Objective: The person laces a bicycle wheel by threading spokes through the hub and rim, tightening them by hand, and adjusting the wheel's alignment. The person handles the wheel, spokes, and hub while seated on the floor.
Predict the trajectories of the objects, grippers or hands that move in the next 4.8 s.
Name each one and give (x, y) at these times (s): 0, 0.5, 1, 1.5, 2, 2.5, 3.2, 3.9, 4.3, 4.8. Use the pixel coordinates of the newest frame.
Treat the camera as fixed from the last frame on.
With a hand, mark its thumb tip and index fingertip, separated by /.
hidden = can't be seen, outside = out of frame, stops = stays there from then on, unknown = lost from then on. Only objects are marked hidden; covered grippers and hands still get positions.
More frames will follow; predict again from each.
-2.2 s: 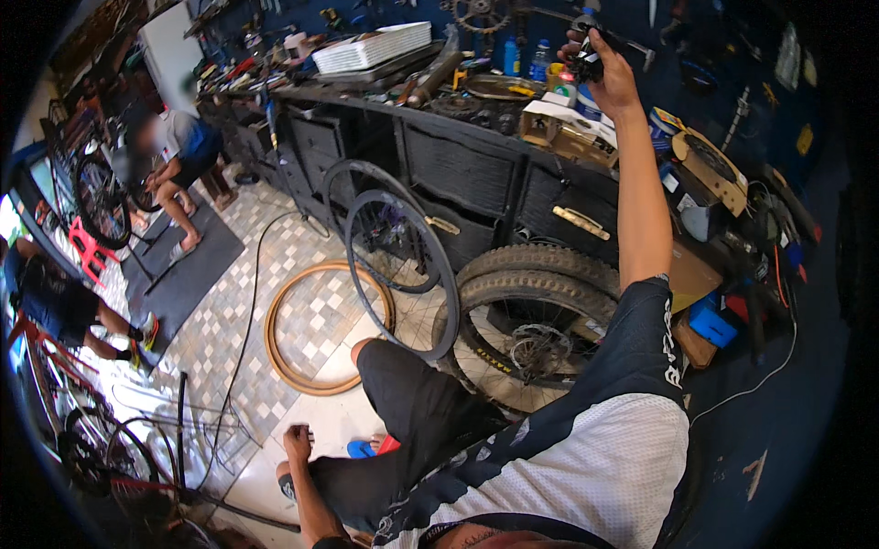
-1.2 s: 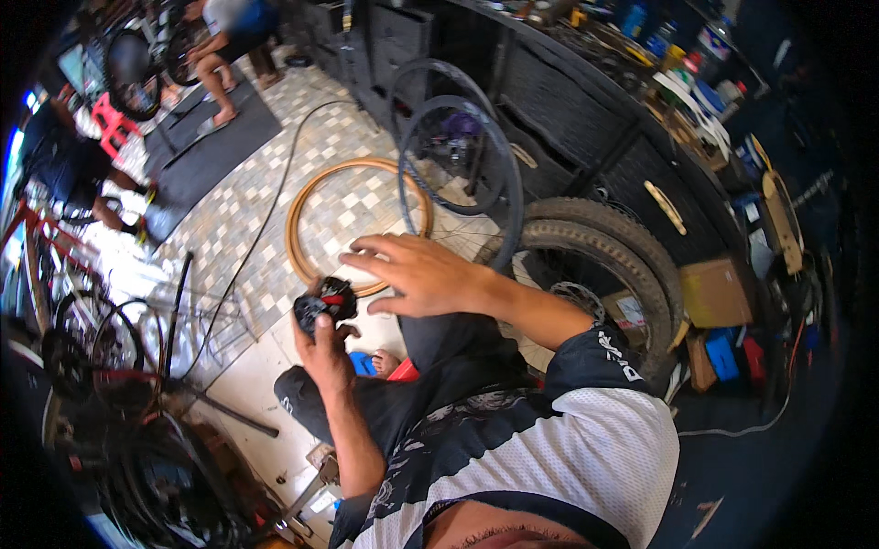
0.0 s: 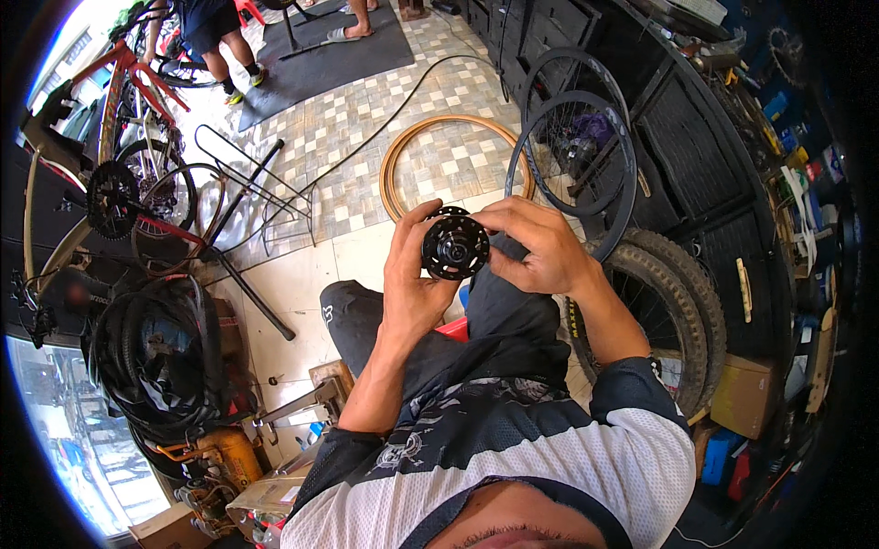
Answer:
black bicycle hub: (455, 246) (459, 252) (475, 246) (521, 228) (563, 256) (577, 273) (581, 261) (572, 266) stops
left hand: (465, 256)/(450, 217) (466, 267)/(450, 218) (485, 266)/(470, 223) (500, 247)/(498, 230) (494, 289)/(498, 273) (517, 345)/(515, 327) (441, 284)/(444, 285) (442, 296)/(446, 296) stops
right hand: (488, 250)/(474, 220) (492, 262)/(479, 226) (501, 273)/(494, 223) (499, 269)/(504, 222) (553, 257)/(545, 250) (579, 264)/(565, 262) (583, 251)/(571, 255) (573, 258)/(563, 259) stops

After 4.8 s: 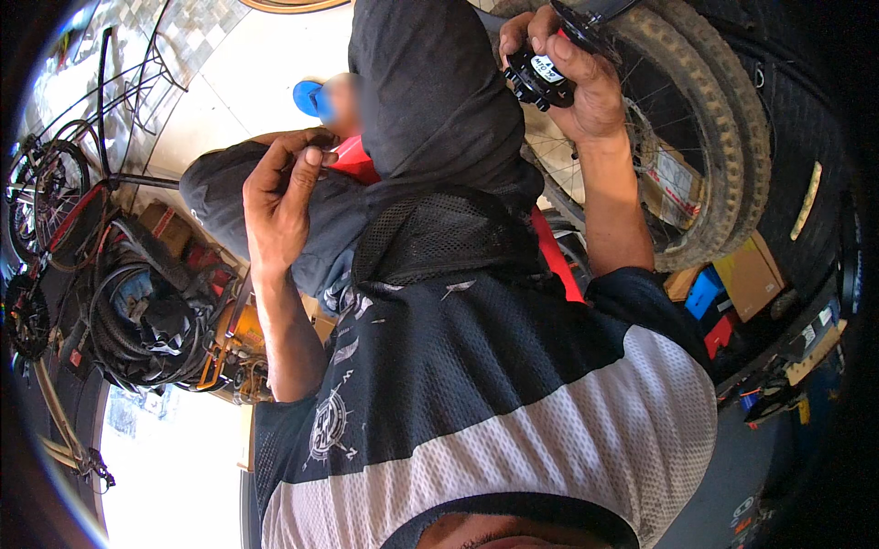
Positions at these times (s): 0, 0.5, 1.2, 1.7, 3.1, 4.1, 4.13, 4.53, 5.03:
black bicycle hub: (555, 62) (550, 62) (437, 150) (553, 127) outside hidden hidden hidden hidden
left hand: (314, 151)/(324, 137) (312, 156)/(322, 141) (381, 261)/(371, 249) (478, 216)/(474, 195) (348, 130)/(351, 117) unknown
right hand: (550, 49)/(532, 49) (550, 50)/(528, 43) (440, 211)/(411, 184) (552, 175)/(546, 167) unknown

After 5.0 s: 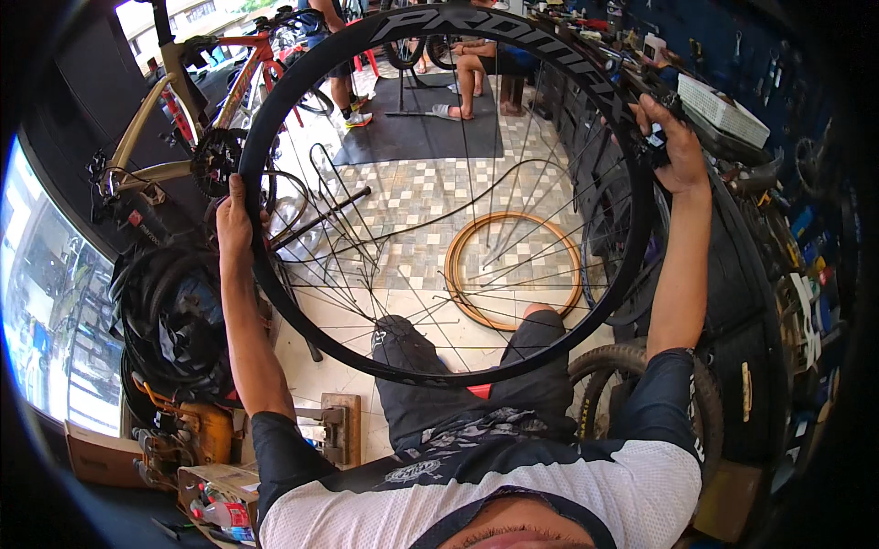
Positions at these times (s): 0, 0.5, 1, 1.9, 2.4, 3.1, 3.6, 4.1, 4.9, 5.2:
black bicycle hub: (654, 135) (638, 125) (546, 43) (491, 94) (494, 100) (419, 151) (402, 155) (405, 159) (413, 163) (412, 163)
black Promax rim with loose spokes: (446, 195) (459, 207) (462, 184) (445, 208) (459, 205) stops
left hand: (232, 173)/(254, 204) (257, 186)/(277, 215) (309, 286)/(334, 285) (428, 150)/(411, 125) (400, 100)/(387, 74) (431, 165)/(411, 114) (414, 145)/(395, 131) (415, 148)/(397, 134) (417, 137)/(408, 135) (418, 136)/(409, 136)
right hand: (639, 97)/(639, 114) (619, 86)/(621, 98) (502, 60)/(500, 48) (452, 119)/(468, 90) (456, 108)/(465, 71) (405, 171)/(413, 155) (440, 161)/(447, 142) (433, 163)/(432, 160) (442, 181)/(433, 174) (435, 174)/(444, 175)

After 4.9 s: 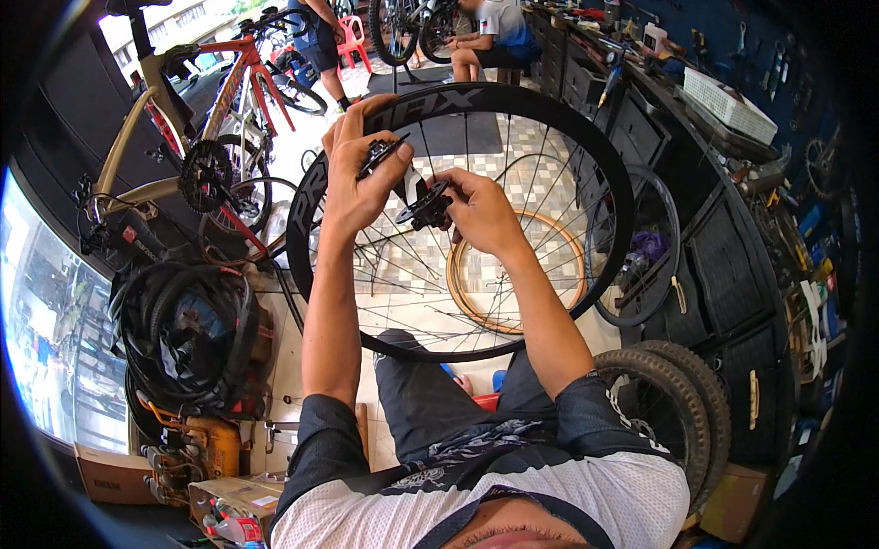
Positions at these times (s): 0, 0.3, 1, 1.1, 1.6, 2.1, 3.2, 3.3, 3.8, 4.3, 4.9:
right hand: (441, 196)/(431, 188) (433, 188)/(443, 188) (438, 203)/(447, 200) (443, 214)/(452, 206) (495, 158)/(507, 142) (491, 168)/(489, 169) (498, 188)/(490, 189) (500, 190)/(489, 191) (503, 195)/(492, 198) (493, 198)/(502, 202) (493, 207)/(494, 206)

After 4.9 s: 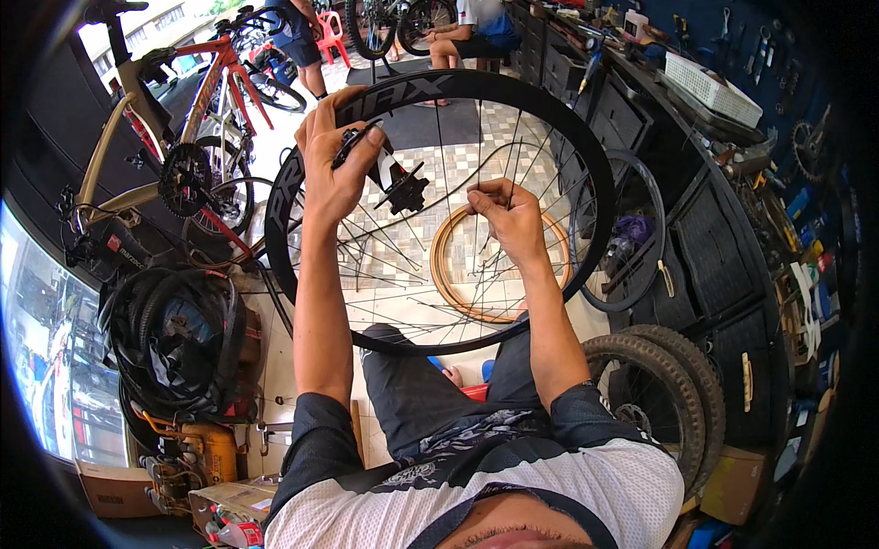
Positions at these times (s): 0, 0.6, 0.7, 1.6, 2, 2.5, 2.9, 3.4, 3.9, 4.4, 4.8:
black bicycle hub: (383, 169) (382, 170) (382, 170) (387, 166) (379, 167) (372, 149) (378, 154) (392, 161) (390, 152) (399, 156) (402, 157)
thin black spoke: hidden hidden hidden hidden (458, 140) (440, 225) (426, 241) (420, 230) (380, 179) (398, 134) (399, 103)
left hand: (383, 134)/(376, 139) (384, 135)/(376, 138) (383, 135)/(377, 136) (383, 133)/(380, 133) (375, 126)/(366, 96) (360, 101)/(366, 92) (371, 106)/(367, 92) (392, 117)/(365, 91) (412, 135)/(376, 120) (404, 140)/(376, 119) (410, 146)/(386, 120)
right hand: (471, 196)/(473, 195) (473, 200)/(463, 198) (467, 201)/(464, 200) (466, 208)/(463, 205) (401, 226)/(417, 161) (462, 278)/(452, 209) (453, 299)/(433, 231) (422, 258)/(424, 204) (390, 176)/(406, 167) (396, 158)/(408, 152) (401, 148)/(411, 128)

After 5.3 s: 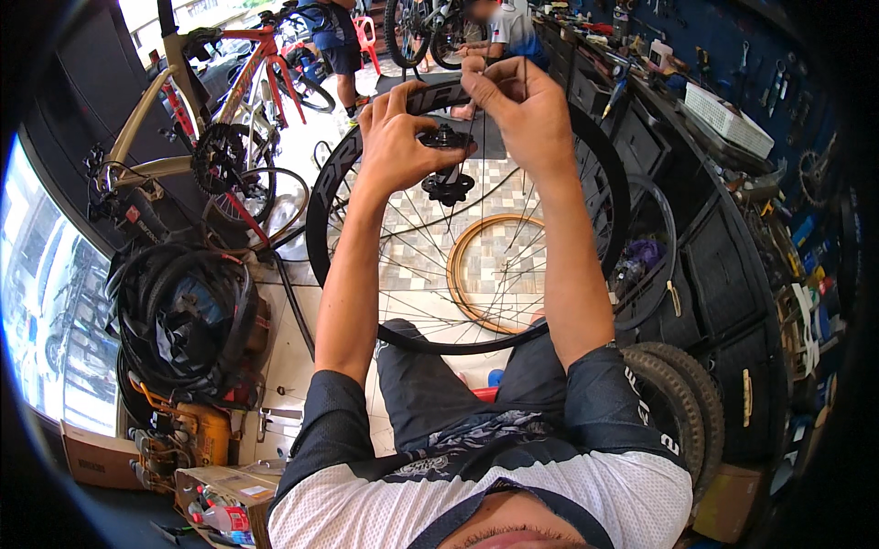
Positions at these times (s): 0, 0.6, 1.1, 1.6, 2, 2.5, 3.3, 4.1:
black bicycle hub: (446, 165) (441, 171) (448, 178) (486, 224) (463, 191) (448, 192) (440, 182) (433, 189)
thin black spoke: (472, 117) (480, 89) (475, 95) (469, 118) (442, 92) (433, 85) stops
left hand: (465, 156)/(437, 126) (467, 165)/(435, 132) (467, 176)/(443, 135) (455, 149)/(448, 140) (445, 194)/(441, 158) (444, 171)/(436, 157) (437, 156)/(426, 147) (431, 165)/(427, 155)
right hand: (463, 80)/(471, 81) (484, 25)/(487, 26) (473, 23)/(481, 23) outside/(458, 2) outside outside (502, 193)/(489, 179) (484, 204)/(475, 191)

